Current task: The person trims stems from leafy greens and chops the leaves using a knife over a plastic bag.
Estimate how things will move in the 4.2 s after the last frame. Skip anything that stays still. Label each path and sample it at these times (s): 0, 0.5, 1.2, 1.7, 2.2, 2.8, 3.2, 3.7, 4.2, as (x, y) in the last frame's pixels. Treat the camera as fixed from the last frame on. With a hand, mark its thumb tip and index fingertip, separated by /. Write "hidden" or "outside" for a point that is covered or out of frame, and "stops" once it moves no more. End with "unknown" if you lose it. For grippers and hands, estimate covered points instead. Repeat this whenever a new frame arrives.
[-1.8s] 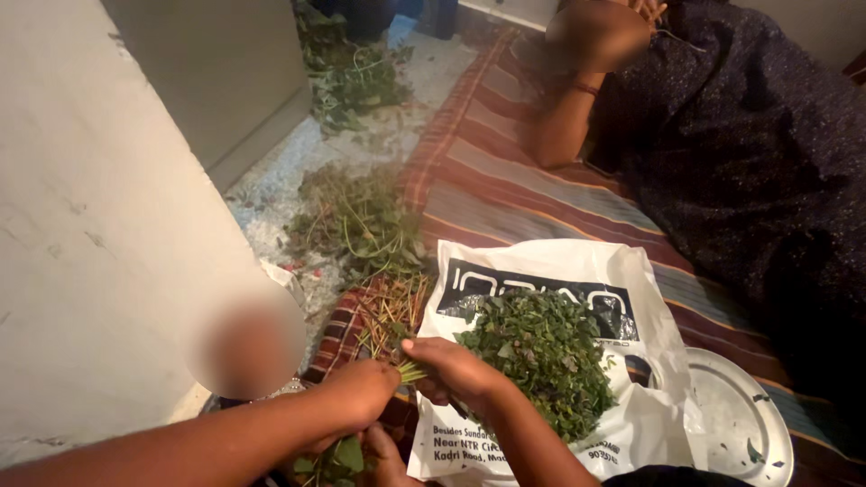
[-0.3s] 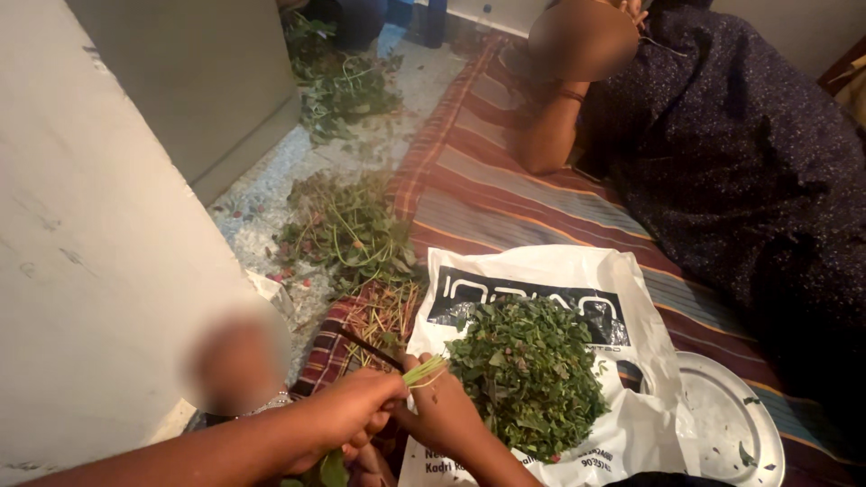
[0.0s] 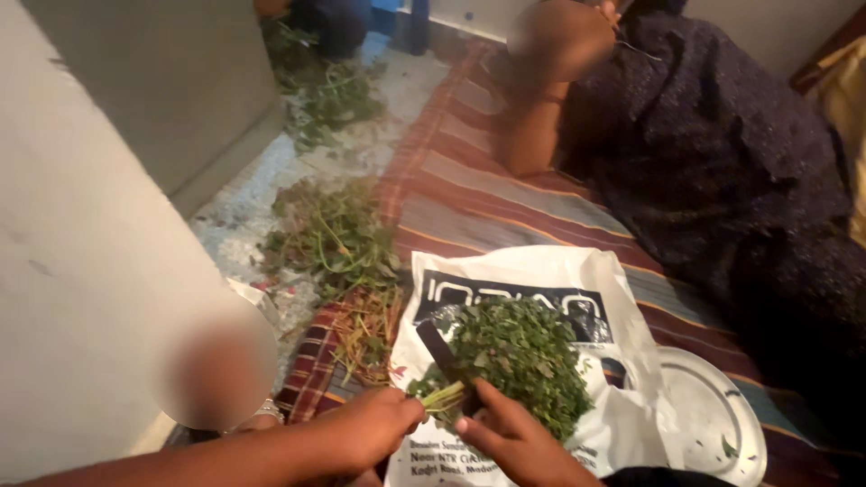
dark-bladed kitchen knife: (456, 376) (521, 409) (516, 406) (518, 408) (537, 407) (536, 404) (527, 393) (525, 393) (519, 388)
bunch of leafy greens with stems: (392, 419) (435, 447) (432, 438) (456, 436) (462, 437) (458, 433) stops
left hand: (414, 409)/(400, 438) (482, 434)/(452, 454) (459, 435)/(451, 441) (508, 411)/(483, 424) (513, 412)/(490, 419) (503, 399)/(485, 412) (518, 396)/(496, 410) (502, 387)/(497, 404) (519, 387)/(497, 415)
right hand: (462, 428)/(465, 386) (521, 428)/(497, 407) (527, 395)/(532, 445) (521, 406)/(504, 427) (542, 404)/(518, 422) (545, 387)/(535, 419) (528, 386)/(516, 410) (528, 385)/(527, 415) (525, 385)/(528, 423)

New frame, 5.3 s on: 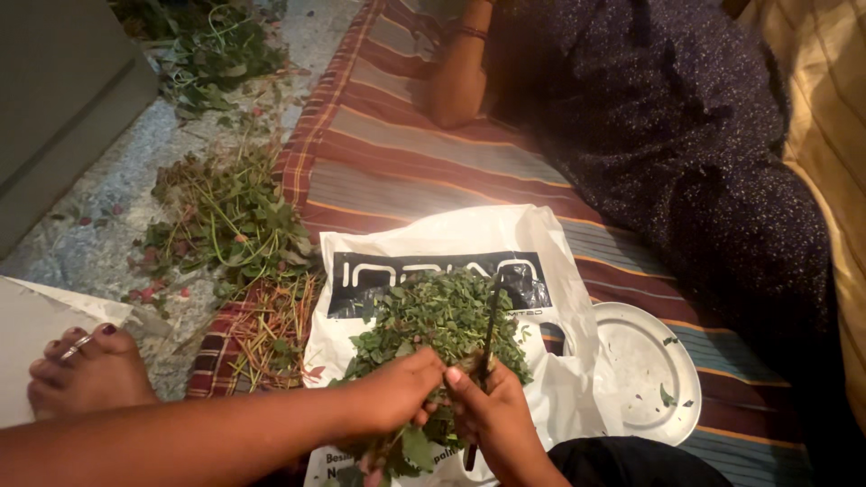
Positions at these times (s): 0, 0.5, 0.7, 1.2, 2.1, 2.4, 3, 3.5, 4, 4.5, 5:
dark-bladed kitchen knife: (483, 369) (470, 367) (454, 364) (455, 360) (479, 363) (478, 363) (446, 367) (447, 367) (437, 368) (443, 367) (460, 362)
bunch of leafy greens with stems: (403, 422) (396, 420) (395, 422) (396, 418) (411, 416) (413, 417) (399, 418) (399, 417) (391, 417) (386, 415) (402, 415)
left hand: (443, 369)/(443, 383) (440, 377)/(437, 390) (440, 376)/(438, 391) (438, 372)/(436, 382) (448, 354)/(450, 398) (452, 382)/(448, 409) (438, 387)/(429, 412) (433, 389)/(421, 400) (426, 378)/(420, 392) (420, 364)/(413, 380) (436, 387)/(433, 382)
right hand: (456, 372)/(463, 382) (447, 369)/(449, 384) (448, 370)/(445, 391) (457, 365)/(455, 395) (462, 364)/(459, 369) (457, 364)/(456, 371) (451, 373)/(438, 404) (447, 368)/(446, 395) (436, 375)/(430, 398) (444, 368)/(431, 390) (440, 380)/(440, 364)

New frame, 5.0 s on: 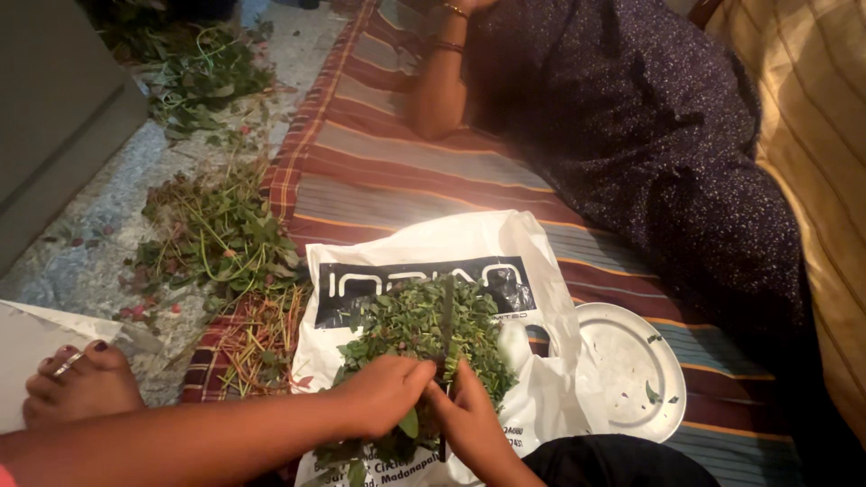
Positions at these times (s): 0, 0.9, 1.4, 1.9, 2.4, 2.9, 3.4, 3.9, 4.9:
bunch of leafy greens with stems: (390, 419) (395, 414) (395, 413) (394, 414) (395, 408) (396, 406) (396, 407) (402, 405) (393, 412)
left hand: (422, 391)/(420, 385) (423, 373)/(420, 387) (419, 366)/(419, 380) (419, 367)/(426, 394) (421, 382)/(417, 391) (427, 372)/(422, 378) (424, 372)/(419, 331) (430, 370)/(420, 369) (417, 380)/(416, 390)
right hand: (426, 383)/(427, 367) (440, 371)/(426, 387) (429, 372)/(426, 373) (434, 374)/(439, 377) (431, 374)/(436, 373) (442, 365)/(432, 389) (444, 362)/(434, 393) (447, 361)/(438, 385) (435, 375)/(433, 398)

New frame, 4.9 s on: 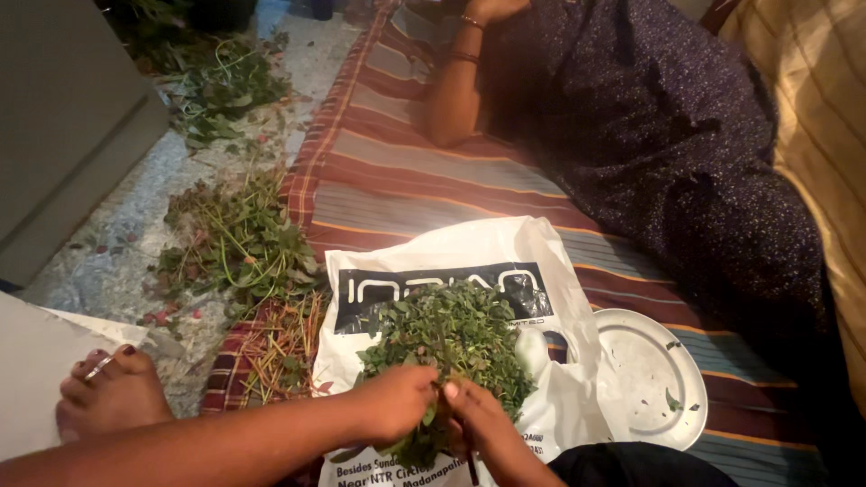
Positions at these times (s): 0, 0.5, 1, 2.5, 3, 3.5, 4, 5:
dark-bladed kitchen knife: (448, 381) (452, 383) (447, 383) (498, 369) (493, 379) (496, 384) (491, 381) (454, 372)
bunch of leafy greens with stems: (410, 423) (414, 426) (412, 437) (428, 421) (433, 421) (442, 423) (441, 421) (421, 427)
left hand: (433, 390)/(433, 401) (441, 400)/(438, 416) (438, 418)/(422, 413) (442, 408)/(435, 404) (458, 407)/(452, 419) (459, 441)/(452, 424) (449, 406)/(443, 399) (450, 386)/(454, 408)
right hand: (452, 386)/(450, 409) (455, 392)/(437, 394) (457, 397)/(444, 413) (468, 388)/(487, 367) (473, 415)/(472, 377) (474, 404)/(473, 390) (466, 415)/(468, 367) (461, 390)/(451, 403)

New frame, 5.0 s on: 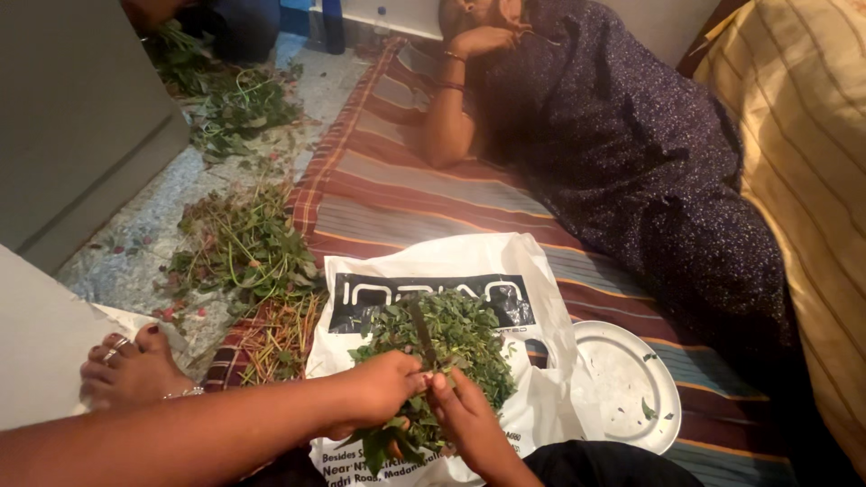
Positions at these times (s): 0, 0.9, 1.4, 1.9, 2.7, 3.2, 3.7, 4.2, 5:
dark-bladed kitchen knife: (433, 365) (437, 374) (453, 357) (468, 355) (457, 358) (442, 362) stops
bunch of leafy greens with stems: (399, 413) (401, 400) (387, 396) (388, 394) (393, 387) (401, 397) stops
left hand: (427, 375)/(431, 397) (403, 383)/(406, 380) (396, 375)/(385, 373) (403, 369)/(389, 369) (417, 363)/(408, 366) (431, 377)/(430, 395) (420, 386)/(412, 360) (420, 382)/(410, 383) (431, 378)/(416, 405)
right hand: (438, 381)/(429, 394) (435, 381)/(420, 397) (456, 369)/(464, 388) (452, 377)/(477, 368) (447, 368)/(461, 357) (443, 374)/(431, 378) (444, 372)/(433, 377) (437, 381)/(427, 370) (446, 386)/(431, 388)

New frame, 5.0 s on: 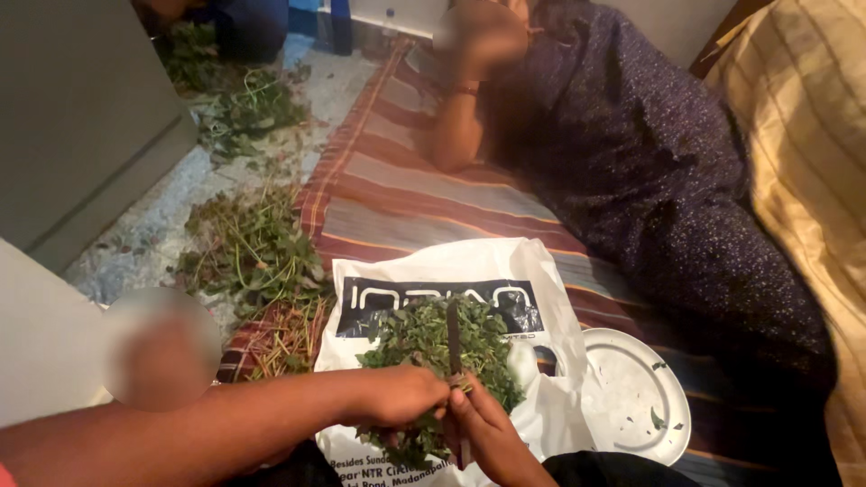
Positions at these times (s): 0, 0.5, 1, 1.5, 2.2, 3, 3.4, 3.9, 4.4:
dark-bladed kitchen knife: (456, 376) (452, 378) (461, 395) (451, 384) (458, 386) (455, 378) (457, 377) (454, 385) (458, 372)
bunch of leafy greens with stems: (419, 409) (419, 414) (422, 408) (421, 412) (420, 409) (421, 405) (423, 402) (413, 392) (422, 395)
left hand: (447, 391)/(432, 418) (440, 405)/(429, 408) (433, 395)/(426, 389) (444, 402)/(427, 403) (443, 398)/(438, 395) (438, 394)/(431, 393) (445, 393)/(434, 392) (430, 374)/(418, 379) (437, 379)/(429, 363)
right hand: (460, 399)/(445, 400) (455, 388)/(443, 401) (470, 381)/(468, 423) (455, 393)/(445, 415) (459, 398)/(438, 396) (449, 395)/(440, 394) (459, 388)/(445, 397) (461, 380)/(456, 423) (452, 390)/(446, 393)

